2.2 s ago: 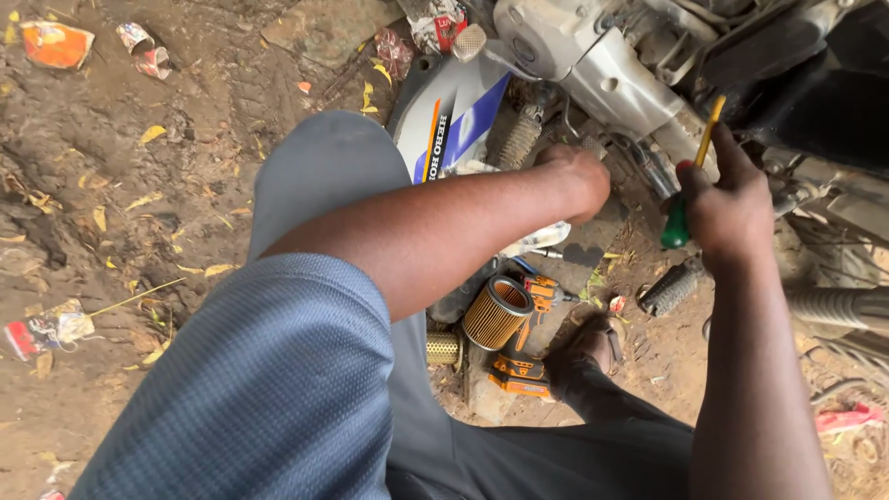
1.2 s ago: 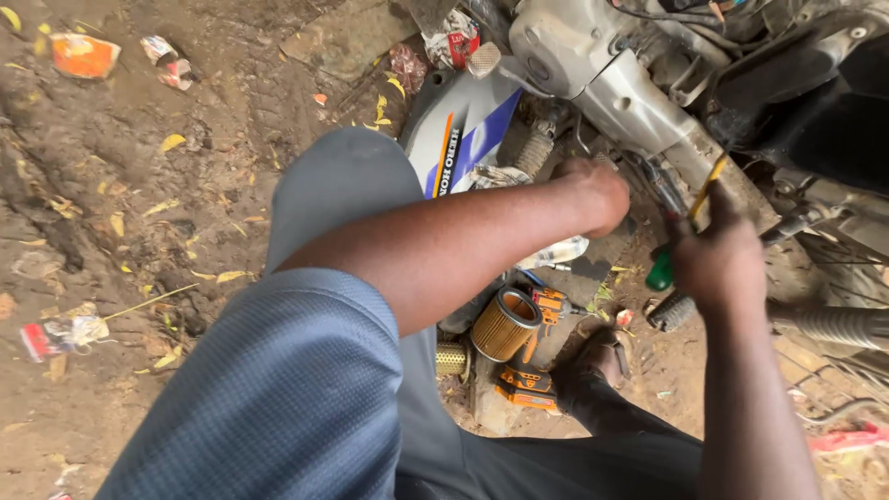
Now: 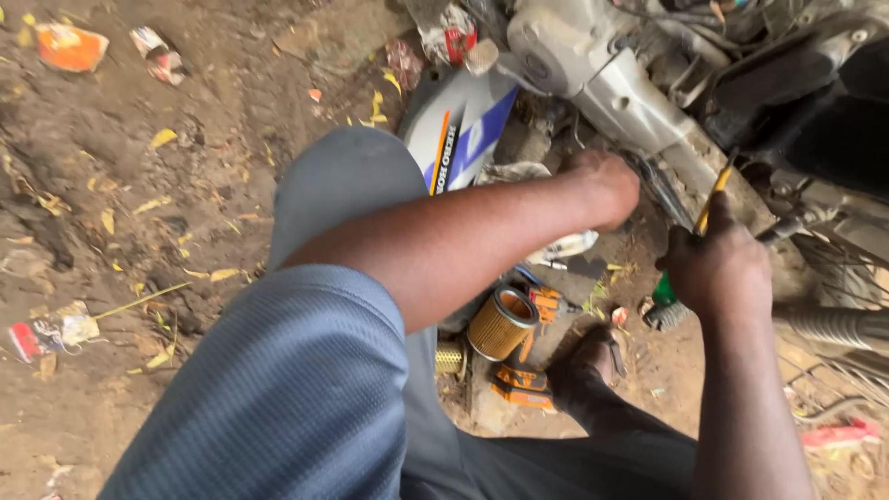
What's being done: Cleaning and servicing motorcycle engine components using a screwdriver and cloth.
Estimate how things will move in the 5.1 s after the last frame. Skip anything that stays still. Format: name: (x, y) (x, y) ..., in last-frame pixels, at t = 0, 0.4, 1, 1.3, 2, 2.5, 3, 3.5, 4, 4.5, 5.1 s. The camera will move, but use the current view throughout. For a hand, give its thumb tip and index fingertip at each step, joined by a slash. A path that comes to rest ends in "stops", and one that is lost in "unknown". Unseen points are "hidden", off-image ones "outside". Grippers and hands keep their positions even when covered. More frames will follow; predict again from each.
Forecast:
green-handled screwdriver with yellow shaft: (702, 222) (680, 221) (685, 223) (679, 215) (697, 213) (687, 214) (699, 214) (686, 212) (695, 208) (696, 206) (659, 184)
white checked cloth: (558, 242) (628, 245) (625, 251) (616, 246) (616, 245) (616, 241) (613, 240) (604, 240) (603, 243) (603, 243) (600, 250)
left hand: (585, 211)/(593, 194) (692, 200)/(697, 171) (690, 210)/(706, 188) (693, 213)/(699, 200) (681, 202)/(670, 193) (679, 201)/(661, 192) (675, 203)/(657, 189) (672, 202)/(656, 190) (672, 206)/(651, 198) (671, 210)/(654, 194) (678, 186)/(667, 184)
right hand: (670, 231)/(728, 188) (653, 240)/(724, 195) (651, 237)/(714, 195) (653, 241)/(714, 190) (679, 223)/(722, 186) (674, 227)/(715, 192) (680, 225)/(720, 188) (677, 216)/(719, 180) (679, 217)/(719, 185) (685, 213)/(725, 180) (662, 233)/(667, 220)

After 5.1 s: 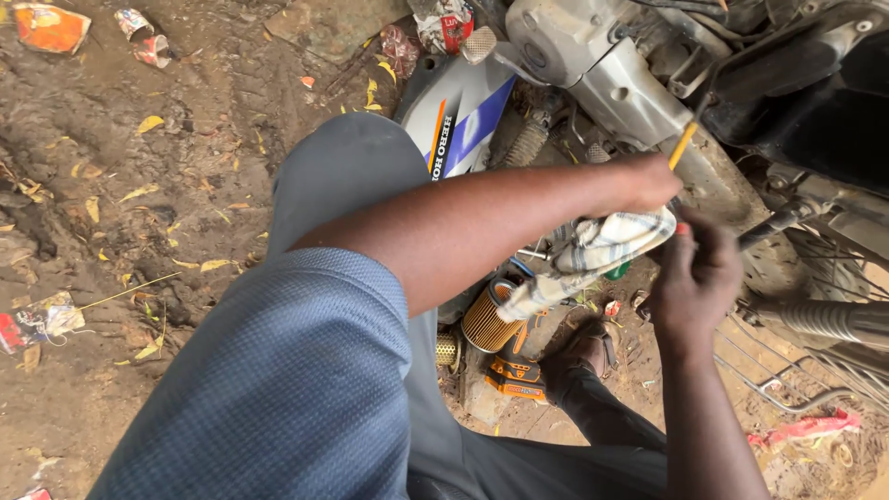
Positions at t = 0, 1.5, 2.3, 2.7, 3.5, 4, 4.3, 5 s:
green-handled screwdriver with yellow shaft: (663, 182) (622, 158) (626, 182) (639, 177) (622, 176) (621, 172) (621, 168) (602, 155)
white checked cloth: (600, 247) (651, 139) (703, 187) (676, 193) (687, 149) (693, 149) (693, 126) (693, 125)
left hand: (682, 184)/(670, 182) (622, 173)/(613, 172) (627, 195)/(620, 190) (649, 189)/(640, 183) (623, 196)/(619, 178) (615, 190)/(607, 178) (621, 180)/(614, 168) (598, 175)/(594, 161)
right hand: (665, 230)/(671, 218) (663, 136)/(701, 94) (750, 202)/(765, 166) (694, 131)/(736, 114) (658, 164)/(719, 115) (708, 161)/(732, 115) (710, 131)/(759, 92) (726, 133)/(761, 104)

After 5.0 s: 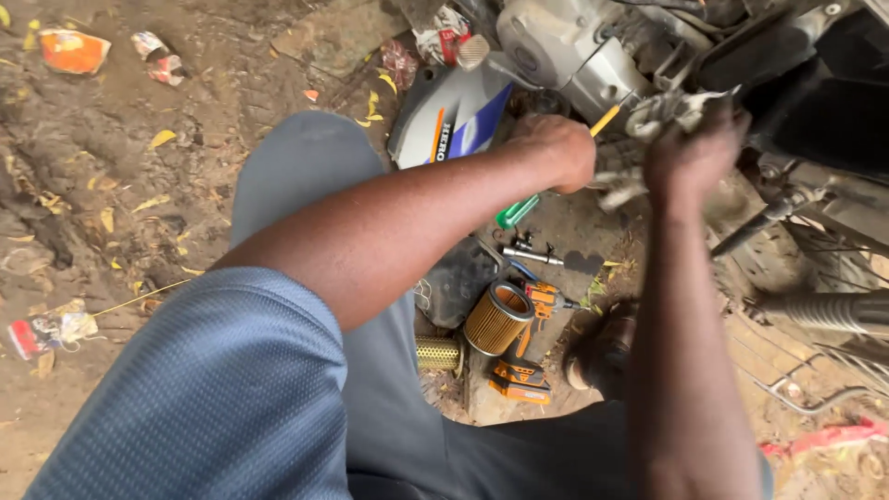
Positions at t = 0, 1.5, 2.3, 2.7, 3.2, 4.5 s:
green-handled screwdriver with yellow shaft: (569, 156) (570, 190) (696, 210) (621, 255) (715, 290) (715, 238)
white checked cloth: (660, 122) (596, 252) (578, 304) (558, 355) (569, 350) (689, 206)
left hand: (566, 175)/(563, 161) (569, 204)/(568, 187) (716, 226)/(688, 238) (769, 149)/(760, 198) (638, 6)/(633, 29) (756, 141)/(765, 159)
right hand: (691, 129)/(723, 99) (624, 246)/(637, 231) (632, 253)/(630, 234) (573, 304)/(563, 295) (587, 324)/(575, 308) (698, 278)/(725, 227)

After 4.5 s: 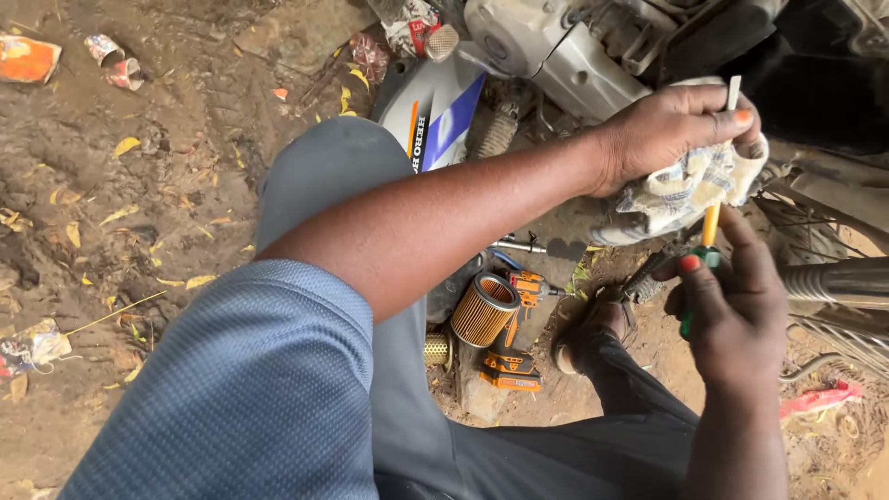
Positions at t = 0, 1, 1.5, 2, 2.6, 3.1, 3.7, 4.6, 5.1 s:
green-handled screwdriver with yellow shaft: (711, 219) outside (881, 266) (858, 260) (857, 262) (857, 264) hidden hidden hidden
white checked cloth: (683, 187) (630, 209) (620, 208) (617, 210) (615, 210) (616, 214) stops
left hand: (748, 119)/(758, 136) (690, 170)/(678, 183) (679, 171)/(660, 180) (674, 177)/(657, 179) (676, 178)/(655, 182) (676, 182)/(655, 185) (674, 186)/(653, 189) stops
right hand: (695, 261)/(720, 207) outside/(885, 231) (876, 239)/(882, 213) (863, 228)/(879, 206) (846, 245)/(881, 216) (859, 245)/outside outside outside outside

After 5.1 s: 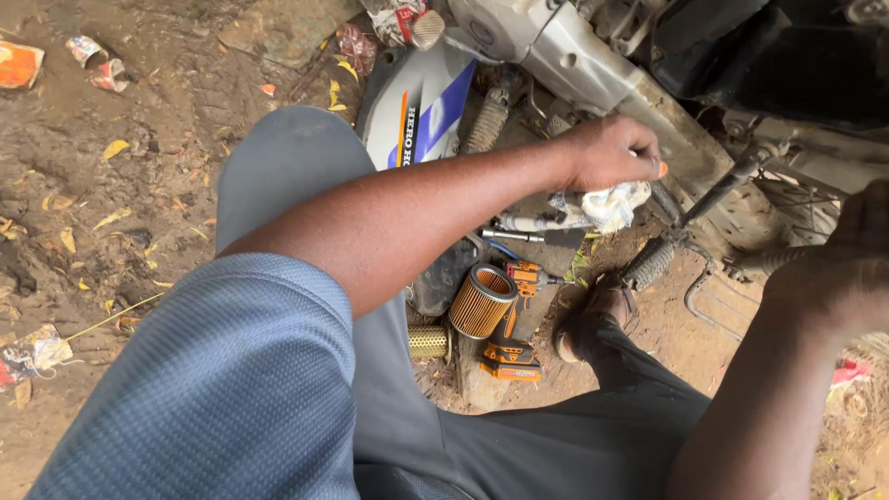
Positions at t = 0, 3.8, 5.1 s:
white checked cloth: (606, 207) (601, 214) (588, 215)
left hand: (663, 175)/(642, 178) (654, 182)/(640, 176) (644, 192)/(628, 188)
right hand: outside outside/(865, 123) unknown

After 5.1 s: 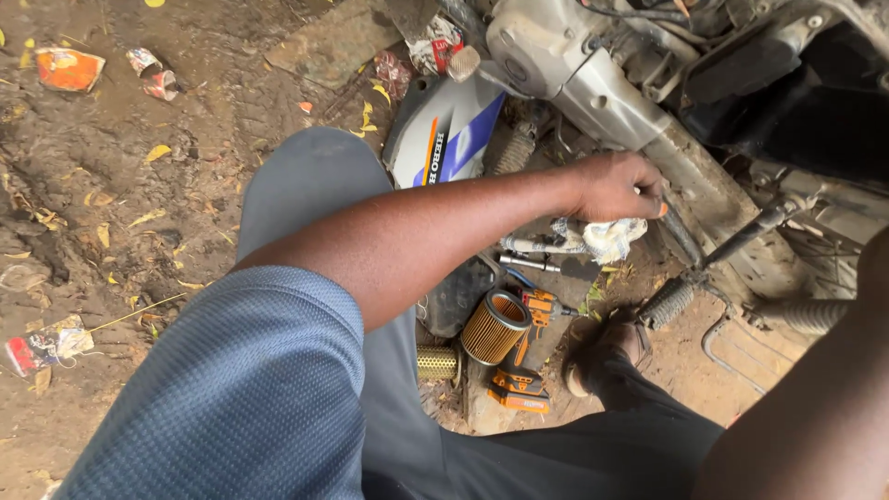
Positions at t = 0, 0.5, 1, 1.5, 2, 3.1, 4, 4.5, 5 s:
green-handled screwdriver with yellow shaft: hidden hidden (815, 26) hidden hidden (798, 114) (616, 246) (654, 245) (845, 298)
white checked cloth: (606, 237) (617, 252) (620, 241) (613, 227) (616, 230) (639, 206) (600, 293) (604, 261) (576, 261)
left hand: (662, 218)/(646, 213) (671, 227)/(661, 215) (679, 222)/(662, 217) (669, 206)/(653, 199) (673, 207)/(653, 203) (695, 143)/(679, 161) (665, 207)/(648, 228) (698, 195)/(670, 203) (670, 246)/(636, 238)

